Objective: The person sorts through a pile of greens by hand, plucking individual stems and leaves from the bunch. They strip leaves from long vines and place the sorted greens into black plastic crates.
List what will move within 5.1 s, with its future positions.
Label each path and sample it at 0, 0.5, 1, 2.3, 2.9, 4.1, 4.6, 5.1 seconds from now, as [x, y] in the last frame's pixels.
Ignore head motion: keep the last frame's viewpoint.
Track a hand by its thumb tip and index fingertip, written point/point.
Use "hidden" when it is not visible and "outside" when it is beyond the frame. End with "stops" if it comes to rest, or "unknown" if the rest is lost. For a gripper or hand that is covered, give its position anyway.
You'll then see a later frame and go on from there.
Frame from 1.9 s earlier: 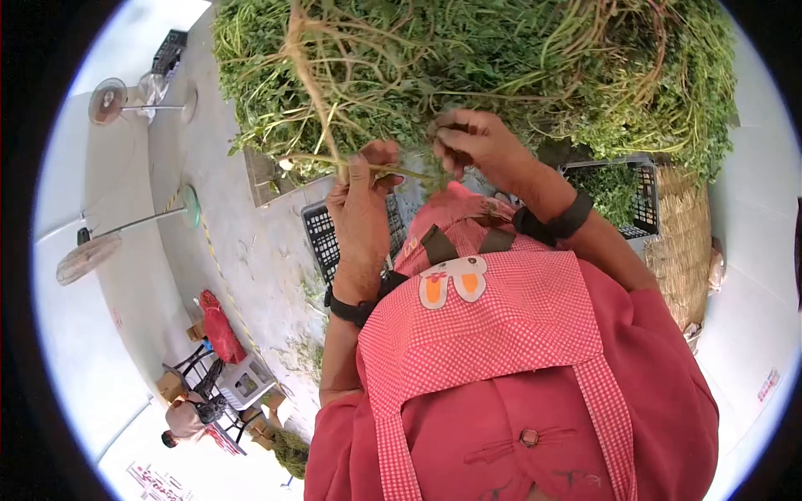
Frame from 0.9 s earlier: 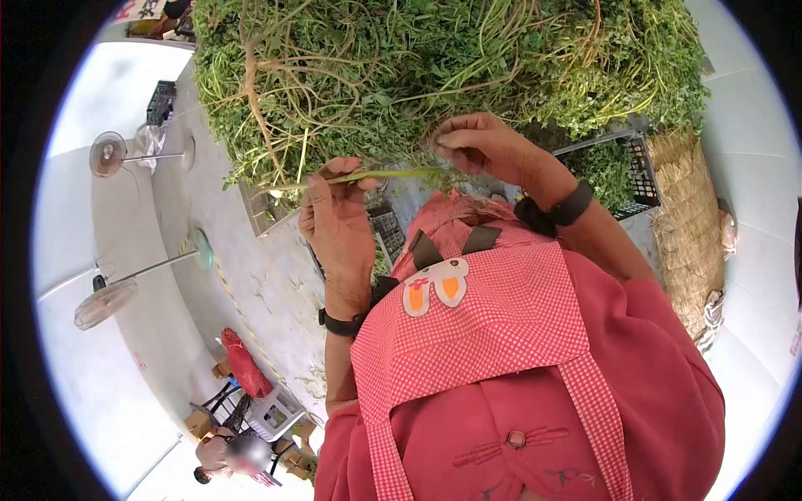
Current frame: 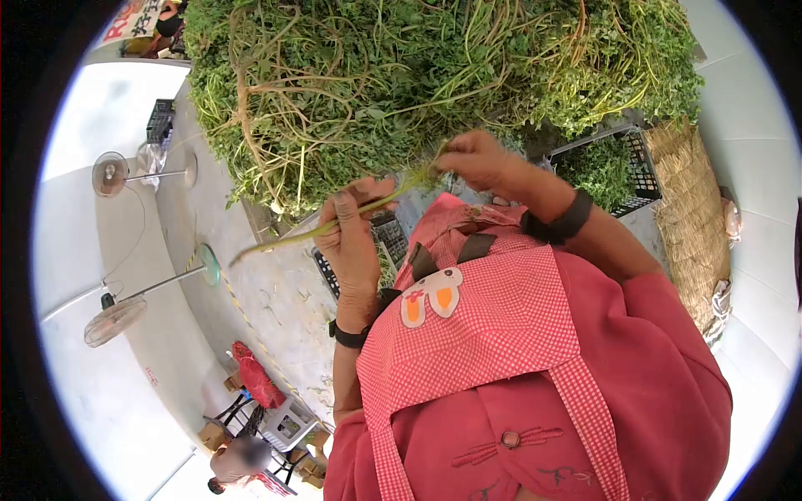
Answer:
long green stem: [345, 220] [366, 194] [350, 199] [329, 196] [329, 210] hidden [300, 202] [295, 212]
left hand: [343, 192]/[370, 181] [352, 174]/[381, 162] [380, 183]/[393, 171] [405, 217]/[393, 188] [376, 184]/[387, 178] [387, 220]/[377, 208] [318, 183]/[336, 172] [316, 188]/[335, 175]
right hand: [436, 165]/[437, 171] [429, 186]/[423, 190] [431, 187]/[434, 191] [410, 203]/[402, 196] [479, 101]/[479, 114] [389, 139]/[380, 138] [389, 176]/[379, 176] [431, 139]/[435, 152]

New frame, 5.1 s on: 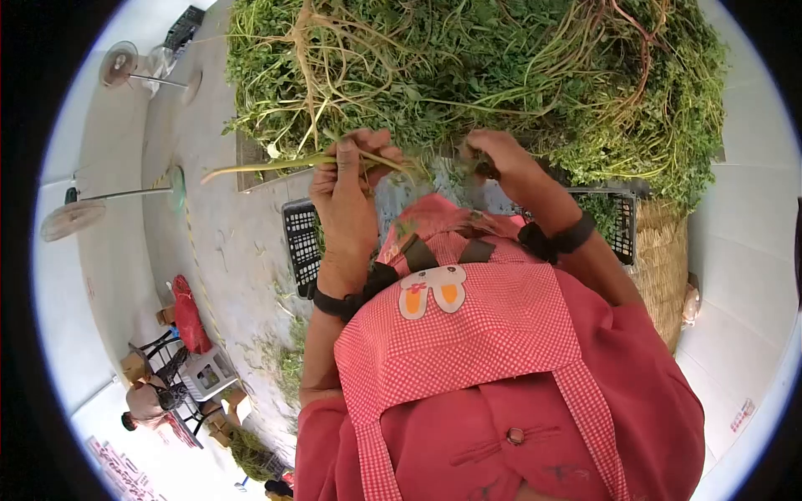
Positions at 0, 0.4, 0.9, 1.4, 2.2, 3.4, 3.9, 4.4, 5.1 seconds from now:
long green stem: [313, 160] [331, 167] [339, 165] [356, 161] [356, 156] [433, 188] [421, 172] [435, 158] hidden
handful of plucked leaves: hidden hidden hidden hidden [516, 184] [482, 142] [482, 141] hidden hidden
left hand: [347, 143]/[369, 138] [356, 145]/[376, 136] [337, 150]/[362, 140] [347, 149]/[370, 138] [369, 154]/[389, 160] [450, 163]/[465, 172] [412, 132]/[426, 134] [429, 138]/[439, 138] [368, 197]/[372, 201]
right hand: [467, 140]/[465, 153] [438, 177]/[431, 186] [497, 143]/[482, 141] [452, 186]/[434, 155] [501, 150]/[484, 164] [461, 141]/[461, 145] [453, 137]/[449, 144] [440, 166]/[444, 163] [602, 233]/[612, 222]

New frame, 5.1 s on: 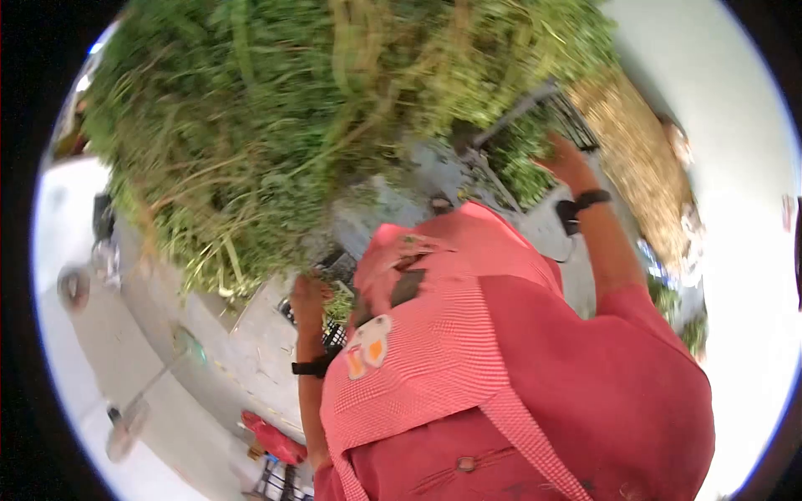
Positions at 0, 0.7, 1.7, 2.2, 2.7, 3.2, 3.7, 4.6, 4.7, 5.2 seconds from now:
branching plant with pale root: [148, 213] [148, 213] [175, 130] [197, 25] [227, 32] [155, 108] [60, 239] [429, 13] [430, 17] [393, 96]
left hand: [313, 279]/[319, 279] [274, 318]/[266, 313] [235, 151]/[218, 134] [306, 191]/[266, 150] [323, 257]/[302, 234] [342, 272]/[313, 250] [296, 279]/[276, 258] [285, 239]/[270, 216] [284, 238]/[270, 213] [241, 184]/[181, 160]
right hand: [539, 155]/[541, 137] [455, 106]/[453, 110] [217, 100]/[218, 100] outside outside [242, 2]/[226, 25] unknown

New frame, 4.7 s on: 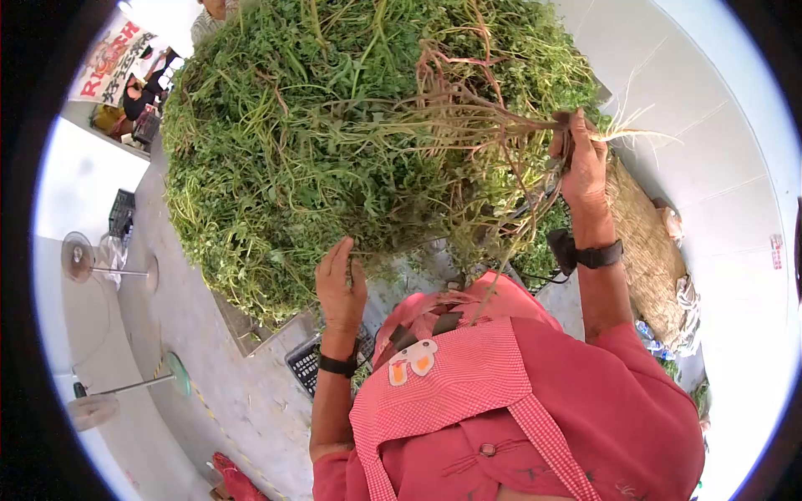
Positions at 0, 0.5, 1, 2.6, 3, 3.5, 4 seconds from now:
branching plant with pale root: [508, 125] [521, 161] [542, 198] [569, 321] [576, 316] [515, 270] [489, 248]
left hand: [354, 262]/[349, 239] [345, 203]/[312, 165] [385, 251]/[381, 227] [324, 235]/[327, 212] [337, 234]/[335, 212] [341, 235]/[333, 211] [345, 235]/[333, 212]
right hand: [579, 113]/[560, 124] [661, 142]/[632, 164] [700, 172]/[678, 196] [637, 297]/[639, 297] [621, 282]/[614, 295] [531, 248]/[539, 264] [529, 238]/[520, 246]

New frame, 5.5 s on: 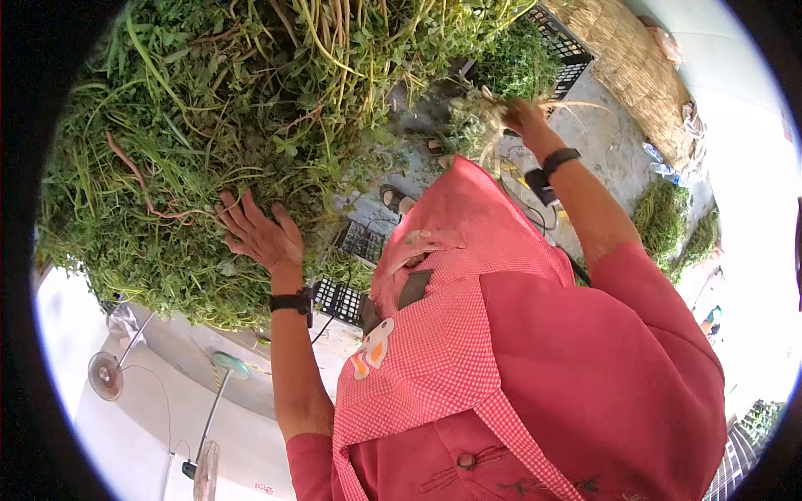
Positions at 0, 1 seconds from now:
right hand: [512, 98]/[506, 105] [548, 129]/[546, 135]

